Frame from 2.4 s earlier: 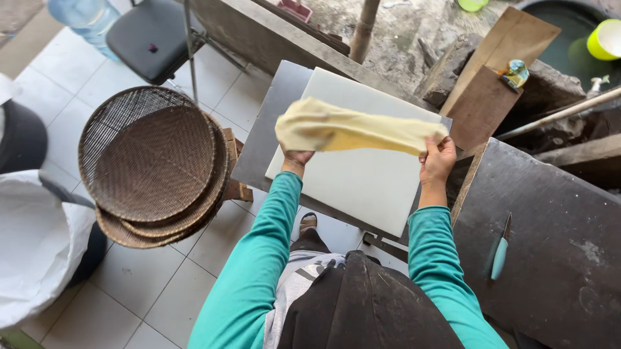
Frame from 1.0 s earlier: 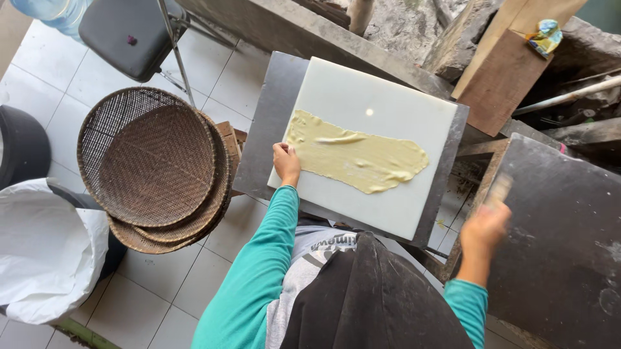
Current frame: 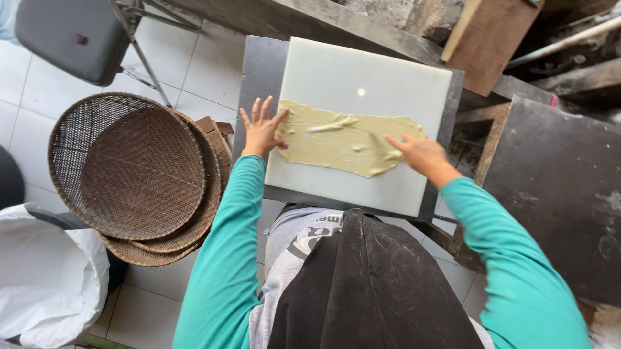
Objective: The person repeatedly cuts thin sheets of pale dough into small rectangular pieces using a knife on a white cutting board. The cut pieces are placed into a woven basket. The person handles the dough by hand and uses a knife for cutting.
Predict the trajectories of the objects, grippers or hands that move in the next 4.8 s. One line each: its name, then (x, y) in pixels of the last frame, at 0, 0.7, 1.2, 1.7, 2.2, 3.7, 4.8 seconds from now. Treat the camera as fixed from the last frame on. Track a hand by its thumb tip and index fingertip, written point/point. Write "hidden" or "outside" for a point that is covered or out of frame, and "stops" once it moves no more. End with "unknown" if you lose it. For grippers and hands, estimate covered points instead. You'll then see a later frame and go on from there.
small knife with teal handle: (386, 142) (286, 148) (427, 173) (299, 117) (319, 117) (374, 194) (320, 143)
white cutting board: (359, 126) (359, 126) (359, 126) (359, 126) (359, 126) (359, 126) (246, 158)
tapered pale dough sheet: (347, 141) (347, 141) (347, 141) (347, 141) (347, 141) (347, 141) (219, 188)
left hand: (286, 152)/(287, 111) (285, 161)/(290, 120) (285, 153)/(286, 114) (296, 134)/(291, 114) (315, 136)/(311, 114) (370, 139)/(373, 116) (166, 241)/(180, 240)
right hand: (412, 150)/(386, 137) (311, 153)/(289, 147) (438, 189)/(431, 172) (297, 138)/(307, 120) (320, 138)/(325, 123) (367, 215)/(377, 196) (318, 161)/(315, 150)

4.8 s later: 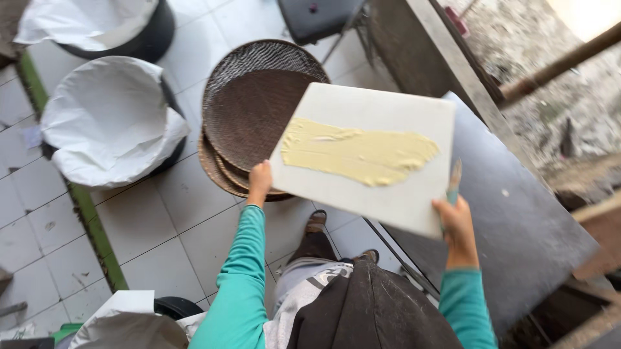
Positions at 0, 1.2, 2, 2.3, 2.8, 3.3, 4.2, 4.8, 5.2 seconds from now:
small knife with teal handle: (453, 189) (469, 286) outside stops
white cutting board: (364, 155) (434, 192) (467, 187) stops
tapered pale dough sheet: (357, 154) (273, 95) stops
long pale dough sheet: hidden hidden outside outside outside outside outside (553, 317) (505, 224)
left hand: (266, 156)/(269, 164) (360, 152)/(354, 156) outside outside outside outside outside (475, 232)/(471, 202) (414, 126)/(407, 123)
right hand: (435, 200)/(436, 192) (455, 275)/(458, 282) outside outside outside outside outside (560, 326)/(543, 307) (585, 260)/(581, 255)

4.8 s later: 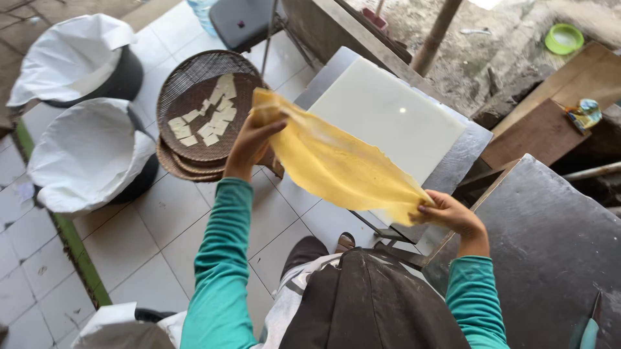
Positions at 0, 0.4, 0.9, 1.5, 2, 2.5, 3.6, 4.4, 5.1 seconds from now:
small knife with teal handle: (591, 325) (591, 325) (591, 325) (562, 298) (370, 132) (332, 162) outside (385, 123) (379, 130)
long pale dough sheet: (340, 165) (359, 142) (368, 126) (359, 100) (359, 100) (359, 100) (359, 100) (345, 110) (363, 123)
rectangular half sheet of dough: hidden hidden hidden hidden hidden hidden (541, 252) (499, 241) (499, 241)
left hand: (283, 125)/(282, 110) (296, 98)/(294, 98) (323, 83)/(315, 84) (330, 135)/(334, 134) (352, 133)/(364, 116) (364, 127)/(372, 112) (491, 171)/(500, 160) (365, 168)/(366, 167) (349, 136)/(358, 112)
right hand: (420, 209)/(410, 202) (448, 163)/(448, 162) (459, 178)/(466, 176) (538, 284)/(586, 295) (366, 145)/(370, 142) (325, 173)/(332, 172) (608, 300)/(616, 301) (378, 137)/(389, 130) (376, 137)/(375, 128)

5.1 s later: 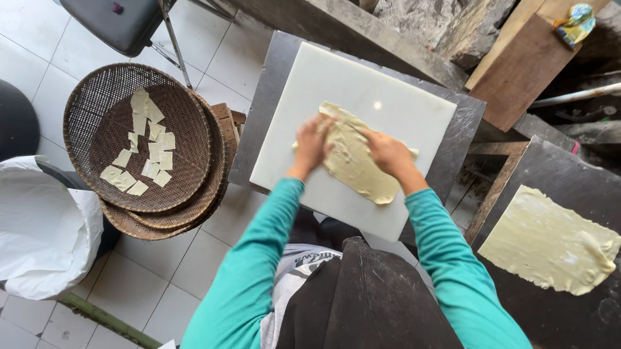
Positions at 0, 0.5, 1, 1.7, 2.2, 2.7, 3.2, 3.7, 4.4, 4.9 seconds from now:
small knife with teal handle: (369, 132) (368, 143) (312, 145) (339, 131) (315, 179) (329, 186) (365, 157) (422, 208) (332, 133) (368, 176)
white cutting board: (352, 141) (352, 141) (352, 141) (352, 141) (352, 141) (352, 141) (352, 141) (350, 129) (256, 149) (188, 162)
long pale dough sheet: (356, 155) (346, 150) (346, 150) (346, 150) (346, 150) (346, 150) (346, 150) (352, 146) (240, 159) (123, 173)
left hand: (334, 146)/(334, 117) (312, 137)/(332, 105) (303, 157)/(326, 119) (320, 138)/(325, 114) (327, 133)/(334, 111) (341, 136)/(348, 114) (356, 150)/(363, 130) (275, 148)/(259, 137) (176, 223)/(186, 222) (135, 247)/(145, 248)
right hand: (369, 143)/(363, 130) (389, 158)/(369, 139) (332, 161)/(314, 145) (336, 152)/(346, 134) (309, 196)/(323, 180) (315, 206)/(332, 188) (350, 177)/(368, 161) (411, 209)/(414, 211) (320, 152)/(321, 148) (192, 119)/(203, 120)

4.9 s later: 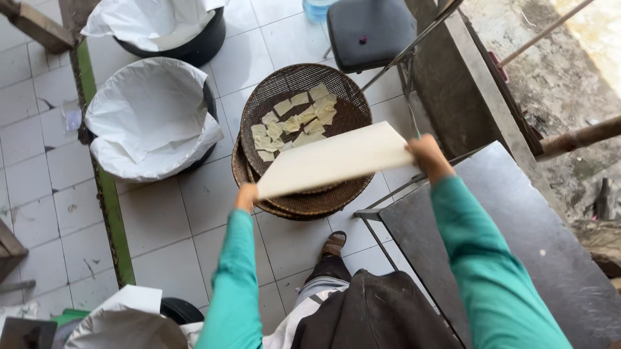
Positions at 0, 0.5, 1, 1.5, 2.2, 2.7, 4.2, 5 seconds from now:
small knife with teal handle: (516, 300) outside outside outside (510, 297) (511, 286) (502, 240) (490, 281)
white cutting board: (335, 160) (469, 244) (496, 257) (502, 264) stops
rectangular half sheet of dough: outside outside outside outside (511, 292) (511, 280) (572, 276) (572, 276)
left hand: (255, 184)/(256, 191) (377, 201)/(373, 205) (424, 220)/(428, 210) (497, 312)/(504, 309) (501, 256)/(498, 255) (510, 255)/(492, 246) (460, 241)/(502, 224) (443, 241)/(489, 227)
right hand: (405, 145)/(409, 152) (511, 344)/outside outside outside (504, 288)/(510, 288) (494, 287)/(513, 300) (512, 261)/(501, 244) (497, 302)/(492, 285)

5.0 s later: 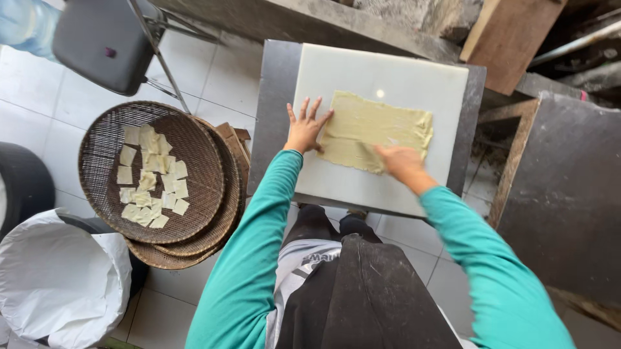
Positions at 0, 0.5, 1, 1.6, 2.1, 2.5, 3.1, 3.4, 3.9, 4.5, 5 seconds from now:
small knife with teal handle: (373, 147) (357, 96) (372, 124) (384, 138) (382, 196) (451, 174) (413, 156) (188, 117) (364, 171) (429, 182) outside
white cutting board: (376, 131) (376, 131) (376, 131) (376, 131) (376, 131) (366, 131) (305, 186) (166, 207) (247, 207) (357, 135) (450, 122)
rectangular half sheet of dough: (376, 134) (376, 134) (376, 134) (376, 134) (376, 134) (374, 137) (283, 192) (151, 210) (131, 221) hidden hidden
left hand: (319, 156)/(333, 111) (341, 124)/(341, 101) (351, 125)/(352, 101) (368, 132)/(370, 108) (374, 133)/(374, 111) (286, 159)/(271, 158) (230, 247)/(237, 246) (170, 288)/(182, 287) (205, 269)/(212, 267) (258, 163)/(248, 162) (542, 137)/(551, 122)
right hand: (390, 157)/(377, 149) (358, 111)/(360, 95) (372, 142)/(375, 127) (382, 154)/(388, 139) (372, 215)/(389, 198) (437, 174)/(443, 177) (399, 168)/(398, 165) (200, 140)/(210, 136) (355, 184)/(366, 187) (426, 192)/(434, 193) outside

